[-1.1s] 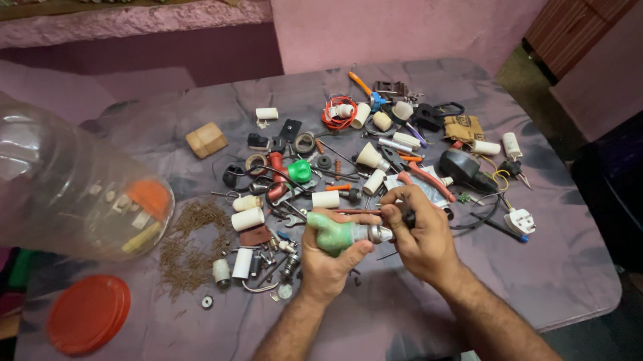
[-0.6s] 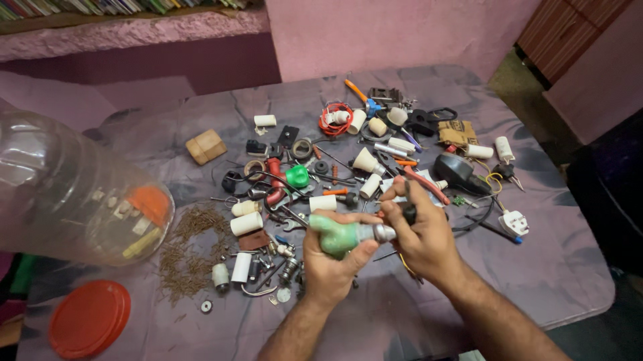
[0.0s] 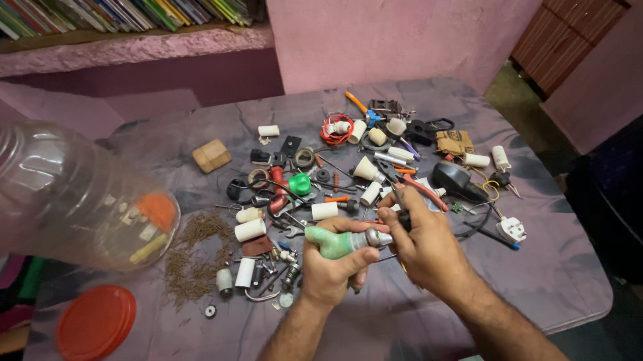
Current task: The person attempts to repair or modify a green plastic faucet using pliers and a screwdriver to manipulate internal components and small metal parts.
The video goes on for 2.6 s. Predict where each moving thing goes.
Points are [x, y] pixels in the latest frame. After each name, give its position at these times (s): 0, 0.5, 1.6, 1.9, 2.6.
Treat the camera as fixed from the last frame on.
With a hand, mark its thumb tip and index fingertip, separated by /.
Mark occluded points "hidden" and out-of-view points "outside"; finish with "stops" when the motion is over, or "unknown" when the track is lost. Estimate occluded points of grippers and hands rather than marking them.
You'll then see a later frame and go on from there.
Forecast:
small black valve stem: [404, 217] [408, 221] [401, 239] [400, 244] [423, 240]
right hand: [383, 214]/[387, 201] [388, 216]/[385, 212] [376, 239]/[382, 226] [373, 240]/[381, 231] [392, 245]/[390, 242]

